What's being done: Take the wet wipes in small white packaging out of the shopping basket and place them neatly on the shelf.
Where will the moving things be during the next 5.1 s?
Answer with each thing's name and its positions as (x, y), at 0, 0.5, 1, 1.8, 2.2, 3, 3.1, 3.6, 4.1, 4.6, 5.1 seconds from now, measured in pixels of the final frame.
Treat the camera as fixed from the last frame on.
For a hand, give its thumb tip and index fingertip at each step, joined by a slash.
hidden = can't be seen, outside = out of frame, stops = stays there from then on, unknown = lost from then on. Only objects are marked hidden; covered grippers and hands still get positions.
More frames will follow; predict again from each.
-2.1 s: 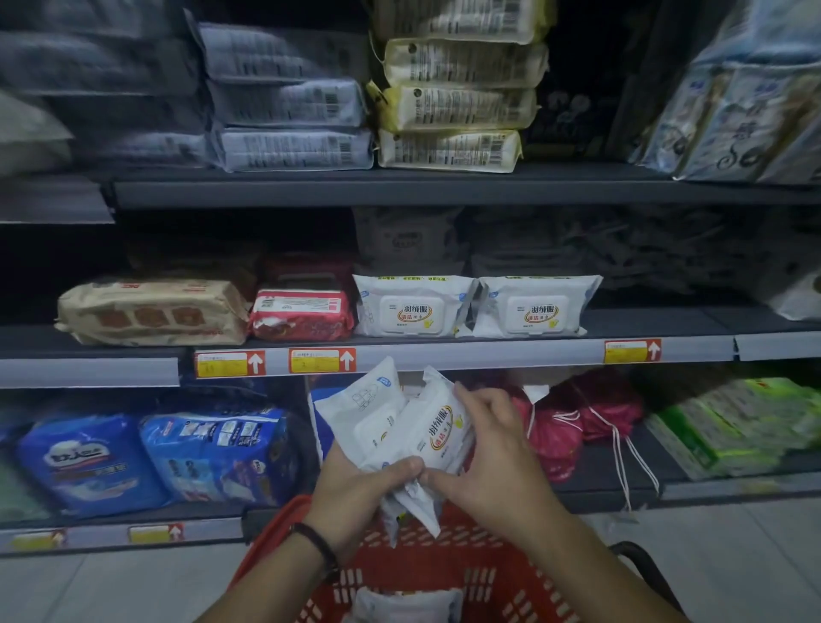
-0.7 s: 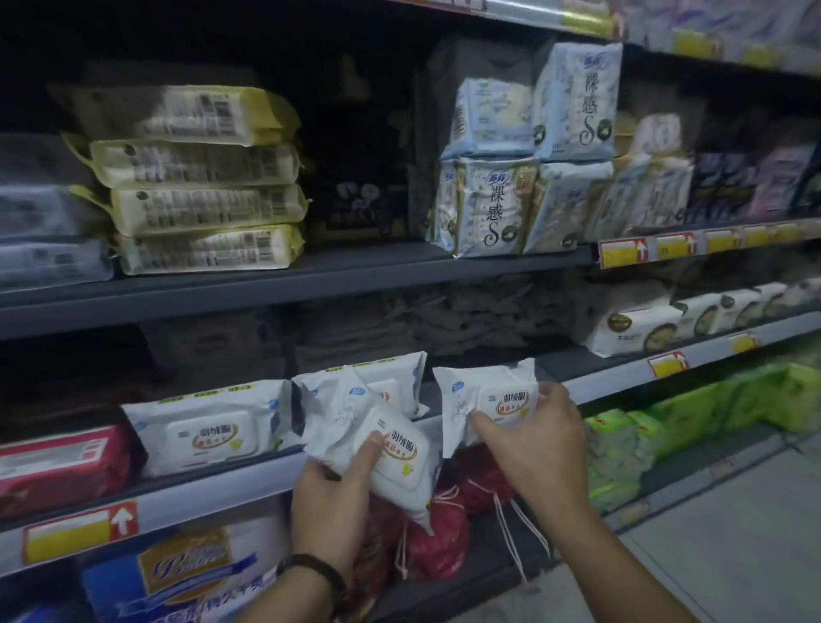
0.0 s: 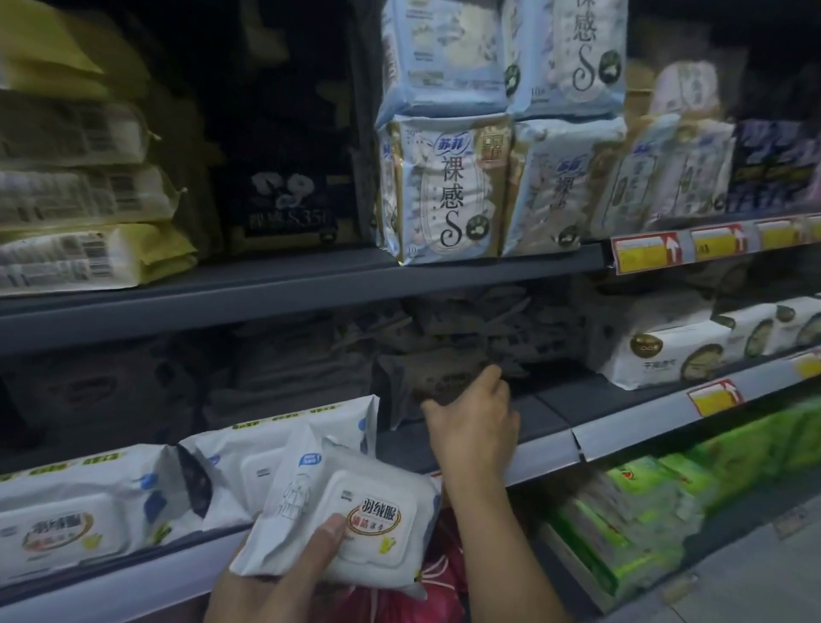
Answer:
small white wet wipes pack: (346, 516) (396, 461) (450, 403) (439, 400) (447, 402) stops
left hand: (359, 521)/(332, 499) (387, 469)/(385, 447) (425, 419)/(445, 415) (455, 480)/(422, 409) outside outside outside outside outside outside outside
right hand: (424, 400)/(487, 372) (462, 383)/(499, 410) (431, 429)/(498, 382) (448, 419)/(489, 368) (412, 491)/(417, 481) outside outside outside outside outside outside

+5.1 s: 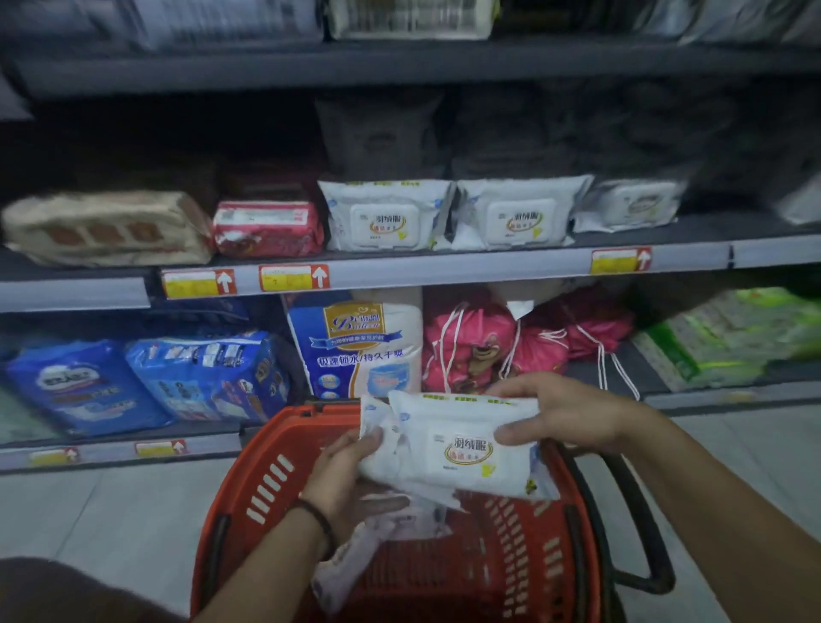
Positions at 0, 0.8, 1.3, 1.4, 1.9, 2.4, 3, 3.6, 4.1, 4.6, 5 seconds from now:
small white wet wipes pack: (382, 447) (489, 306) (639, 233) (637, 228) (599, 251) (621, 251) (755, 194) (796, 174) (742, 174) (733, 179) (733, 179)
small white wet wipes pack: (466, 444) (552, 320) (700, 266) (695, 252) (664, 198) (647, 199) (673, 180) (625, 201) (614, 206) (639, 202) (633, 205)
left hand: (388, 435)/(391, 439) (518, 312)/(507, 299) (671, 241)/(650, 228) (674, 220)/(635, 220) (571, 230)/(583, 227) (593, 234)/(598, 226) (721, 174)/(743, 172) (643, 260)/(664, 229) (635, 265)/(649, 236) (648, 286)/(666, 254) (403, 450)/(410, 447)
right hand: (499, 438)/(483, 416) (539, 336)/(559, 317) (681, 274)/(720, 264) (672, 264)/(719, 245) (626, 206)/(706, 192) (666, 209)/(691, 206) (740, 197)/(763, 201) (747, 184)/outside (701, 195)/(759, 175) (667, 282)/(663, 270) (447, 424)/(451, 433)

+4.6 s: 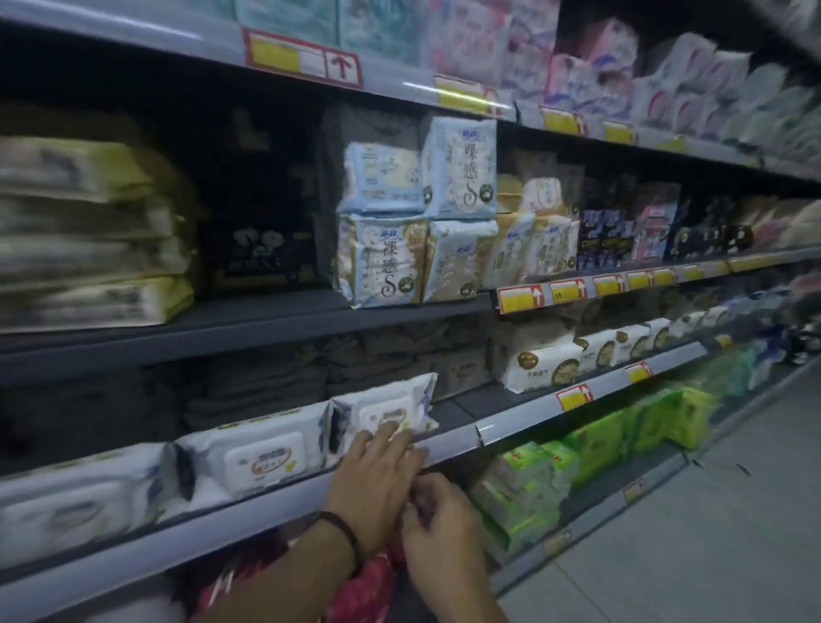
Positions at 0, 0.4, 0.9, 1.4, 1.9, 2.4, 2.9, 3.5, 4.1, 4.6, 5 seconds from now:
small white wet wipes pack: hidden outside outside outside outside outside outside outside (409, 478) (479, 380) (467, 386)
small white wet wipes pack: hidden outside outside outside outside outside outside outside (329, 586) (408, 473) (424, 456)
left hand: (398, 511)/(410, 467) outside outside outside outside outside outside outside (299, 525)/(316, 526) (383, 453)/(384, 454) (396, 448)/(400, 446)
right hand: (404, 512)/(400, 497) outside outside outside outside outside outside outside/(145, 612) (393, 490)/(453, 453) (461, 395)/(502, 371) (452, 398)/(481, 372)

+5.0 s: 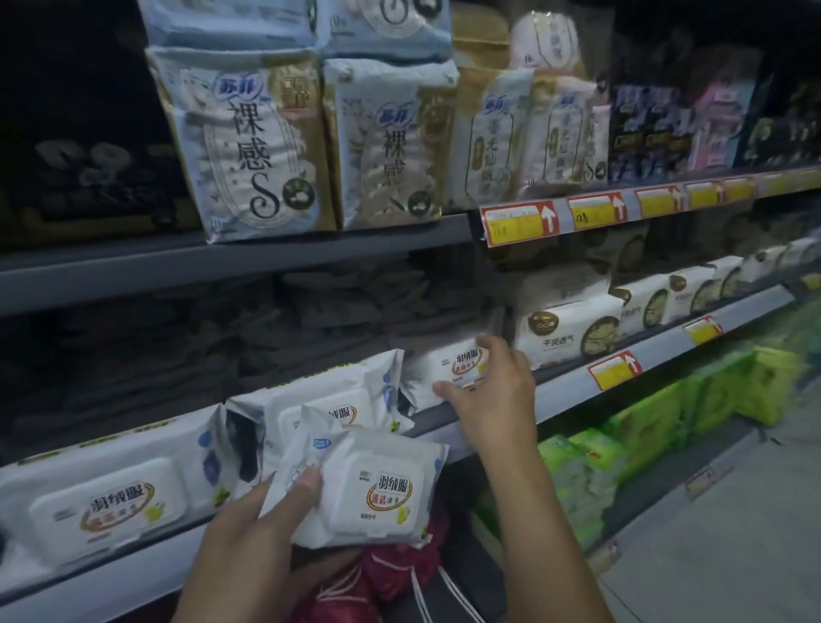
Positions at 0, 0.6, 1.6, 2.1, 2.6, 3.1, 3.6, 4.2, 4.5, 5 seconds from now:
small white wet wipes pack: (321, 405) (321, 405) (321, 405) (321, 405) (328, 414) (328, 403) (330, 407) (341, 411) stops
small white wet wipes pack: (363, 486) (462, 365) (462, 365) (461, 359) (472, 362) stops
white wet wipes pack with yellow-marked edge: (109, 501) (109, 501) (109, 501) (109, 501) (109, 501) (109, 501) (124, 485) (135, 478) (108, 489) (114, 492)
left hand: (327, 470)/(339, 464) (432, 393)/(415, 356) (481, 456)/(466, 368) (451, 455)/(473, 374) (376, 549)/(385, 426) (353, 518)/(339, 412) outside/(199, 527) outside/(141, 478) outside outside
right hand: (435, 382)/(477, 342) (510, 352)/(516, 342) (482, 376)/(505, 362) (486, 390)/(489, 352) (444, 402)/(449, 376) (353, 470)/(344, 427) (248, 504)/(252, 458) (157, 597)/(192, 469) (77, 587)/(129, 484) outside

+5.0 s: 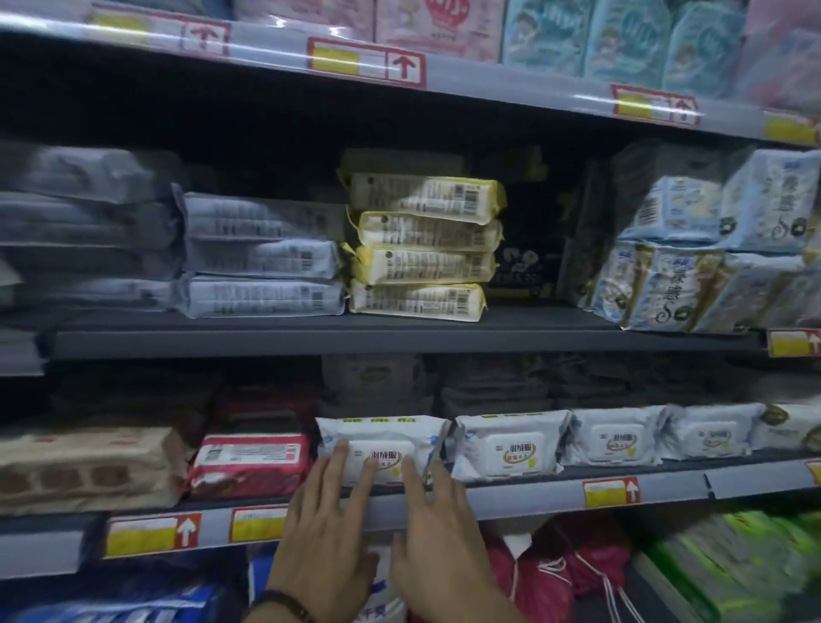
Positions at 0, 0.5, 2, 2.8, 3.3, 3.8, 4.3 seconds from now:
white wet wipes pack with yellow-marked edge: (381, 450) (385, 446) (393, 450) stops
red wet wipes pack: (250, 465) (250, 465) (250, 465) (255, 459) (262, 458) (250, 459) (231, 503)
left hand: (362, 602)/(371, 477) (403, 527)/(379, 441) (388, 527)/(349, 437) (224, 526)/(198, 475) (243, 506)/(218, 453) (230, 493)/(206, 490) (243, 523)/(217, 464)
right hand: (394, 528)/(407, 444) (400, 505)/(412, 436) (398, 508)/(412, 461) (300, 449)/(288, 476) (290, 474)/(293, 449) (240, 473)/(271, 438) (221, 477)/(272, 403)

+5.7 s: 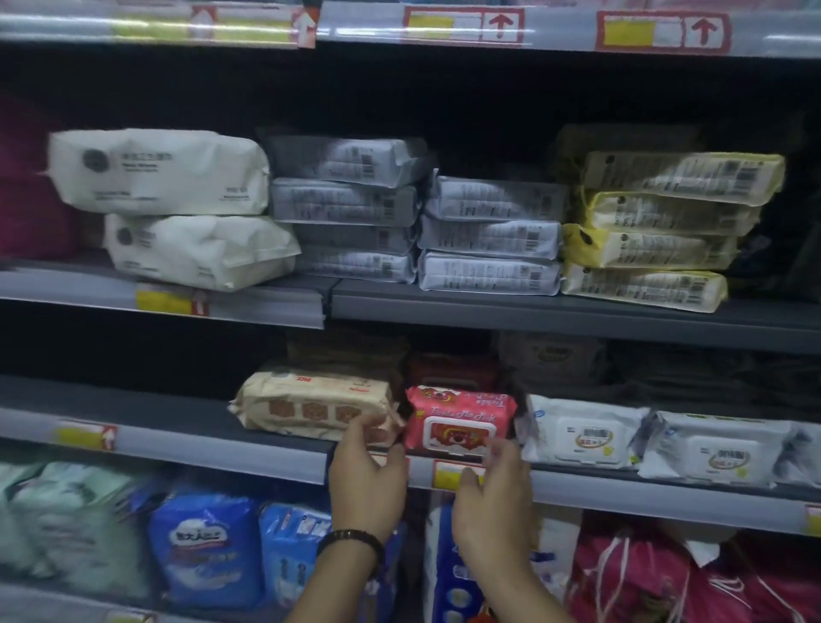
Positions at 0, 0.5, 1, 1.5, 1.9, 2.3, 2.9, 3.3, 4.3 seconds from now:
beige wet wipes pack: (316, 406) (314, 408) (300, 410) (302, 412) (279, 418) (271, 411) (238, 439) (236, 505) (275, 403)
left hand: (400, 438)/(386, 414) (281, 423)/(225, 406) (257, 416)/(229, 384) (273, 413)/(276, 438) (243, 434)/(256, 434) (243, 422)/(260, 422) (234, 426)/(259, 430) (209, 529)/(253, 483) (225, 421)/(216, 394)
right hand: (466, 471)/(479, 439) (354, 472)/(363, 434) (342, 457)/(365, 388) (326, 431)/(360, 397) (290, 450)/(332, 441) (287, 421)/(341, 392) (231, 457)/(286, 435) (241, 438)/(320, 424) (330, 432)/(345, 395)

